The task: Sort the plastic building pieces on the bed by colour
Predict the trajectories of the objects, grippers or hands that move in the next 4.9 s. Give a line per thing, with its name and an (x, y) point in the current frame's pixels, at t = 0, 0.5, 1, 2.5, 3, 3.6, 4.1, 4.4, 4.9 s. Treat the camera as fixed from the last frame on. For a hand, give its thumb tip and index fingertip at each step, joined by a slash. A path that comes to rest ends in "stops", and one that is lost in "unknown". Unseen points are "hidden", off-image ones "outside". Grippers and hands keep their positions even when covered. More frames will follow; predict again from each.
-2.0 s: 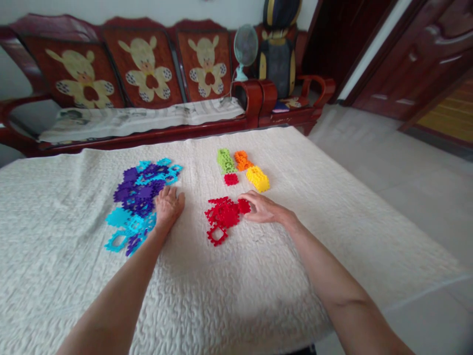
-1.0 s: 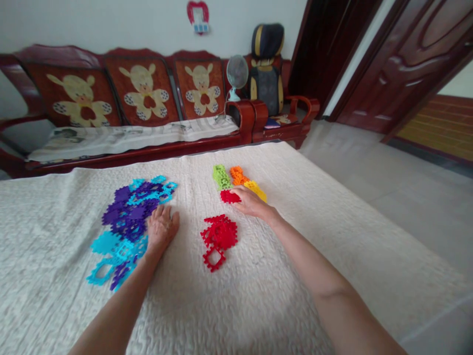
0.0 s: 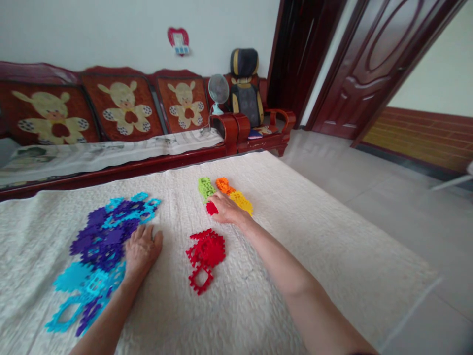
left hand: (158, 232)/(156, 228) (159, 232)/(156, 229) (158, 232)/(157, 229) (137, 279)/(141, 265) (130, 291)/(134, 277) (134, 282)/(140, 271) (152, 242)/(155, 236) (146, 242)/(151, 242) (145, 243)/(151, 245)
right hand: (217, 213)/(210, 204) (239, 212)/(245, 199) (235, 218)/(235, 201) (208, 258)/(204, 238) (207, 257)/(204, 240) (209, 256)/(205, 239) (211, 253)/(207, 236) (216, 255)/(217, 233) (223, 249)/(224, 232)

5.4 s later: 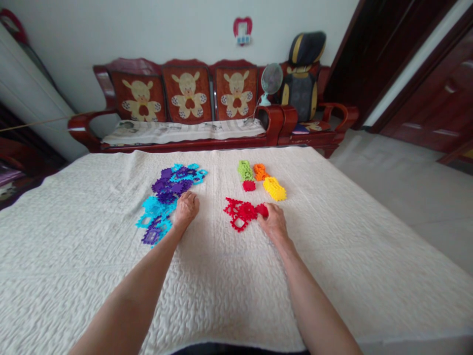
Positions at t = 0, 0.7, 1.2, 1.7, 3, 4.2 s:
solid red toothed piece: (262, 211) (263, 211) (260, 198) (251, 186) stops
light blue square frame piece: (145, 221) (145, 221) (145, 221) (145, 221) (145, 221) (147, 209)
light blue toothed frame piece: (165, 250) (165, 250) (165, 250) (165, 250) (165, 250) (171, 213)
left hand: (195, 199)/(198, 200) (196, 199)/(198, 202) (196, 199)/(198, 202) (196, 199)/(198, 201) (176, 201)/(180, 197) (179, 221)/(172, 206)
right hand: (260, 214)/(260, 205) (262, 216)/(263, 207) (257, 204)/(260, 198) (246, 187)/(253, 181) (247, 205)/(249, 197) (248, 204)/(248, 204)

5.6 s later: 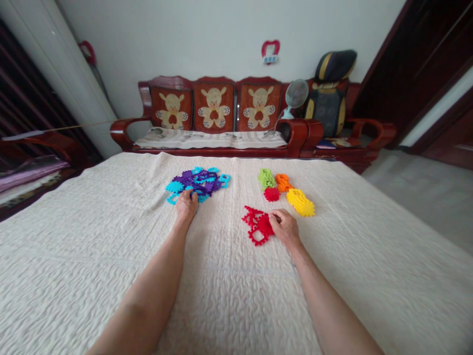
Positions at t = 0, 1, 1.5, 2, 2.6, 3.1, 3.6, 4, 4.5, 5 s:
red toothed frame piece: hidden (268, 224) (272, 219) (282, 215) (280, 212) (279, 200) (276, 192) (277, 192) (277, 190) (273, 192)
right hand: (271, 216)/(268, 217) (266, 234)/(262, 216) (273, 226)/(268, 212) (278, 216)/(282, 208) (275, 213)/(279, 207) (273, 203)/(279, 193) (272, 194)/(276, 185) (274, 195)/(282, 184) (274, 190)/(278, 182) (270, 191)/(273, 184)

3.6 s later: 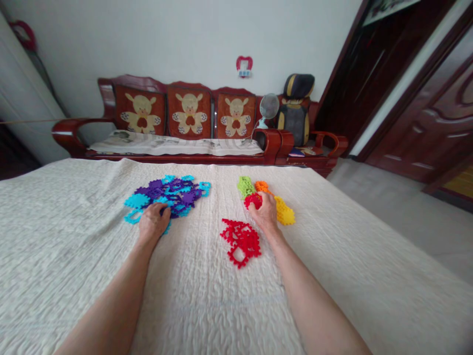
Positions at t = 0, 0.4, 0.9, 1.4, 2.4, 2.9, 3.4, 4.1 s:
right hand: (253, 202)/(256, 192) (255, 203)/(262, 191) (255, 198)/(258, 189) (251, 199)/(254, 191) (257, 208)/(247, 193) (255, 209)/(244, 193) (251, 209)/(240, 193) (240, 223)/(234, 221)

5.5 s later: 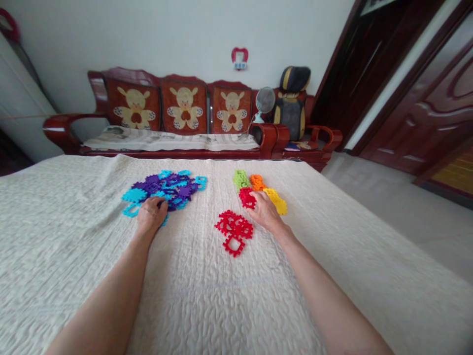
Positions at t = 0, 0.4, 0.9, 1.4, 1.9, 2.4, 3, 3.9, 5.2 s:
red openwork piece: (244, 230) (244, 230) (244, 230) (244, 230) (244, 228) (251, 200) (250, 199) (248, 200) hidden
red square frame piece: hidden hidden hidden hidden hidden (240, 223) (240, 223) (240, 224) (250, 200)
right hand: (249, 209)/(248, 195) (249, 207)/(246, 193) (253, 205)/(248, 191) (248, 211)/(245, 206) (248, 240)/(244, 226) (254, 207)/(251, 191) (253, 205)/(250, 190) (245, 222)/(245, 223) (248, 202)/(253, 190)

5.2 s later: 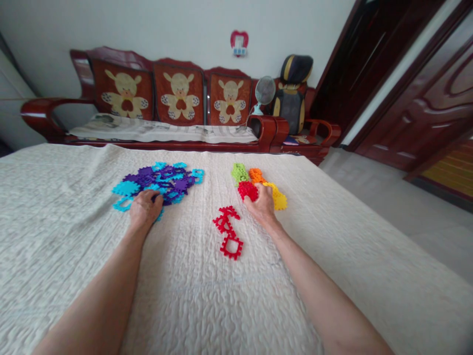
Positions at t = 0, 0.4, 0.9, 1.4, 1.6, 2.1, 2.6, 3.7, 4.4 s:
red square frame piece: (232, 247) (232, 247) (232, 247) (232, 247) (232, 247) (231, 246) (240, 242) (255, 201) (250, 197)
right hand: (247, 197)/(253, 184) (246, 197)/(253, 186) (246, 198)/(252, 186) (241, 217)/(238, 214) (239, 225)/(236, 226) (234, 242)/(239, 239) (243, 234)/(246, 235) (250, 209)/(254, 194) (245, 202)/(252, 189)

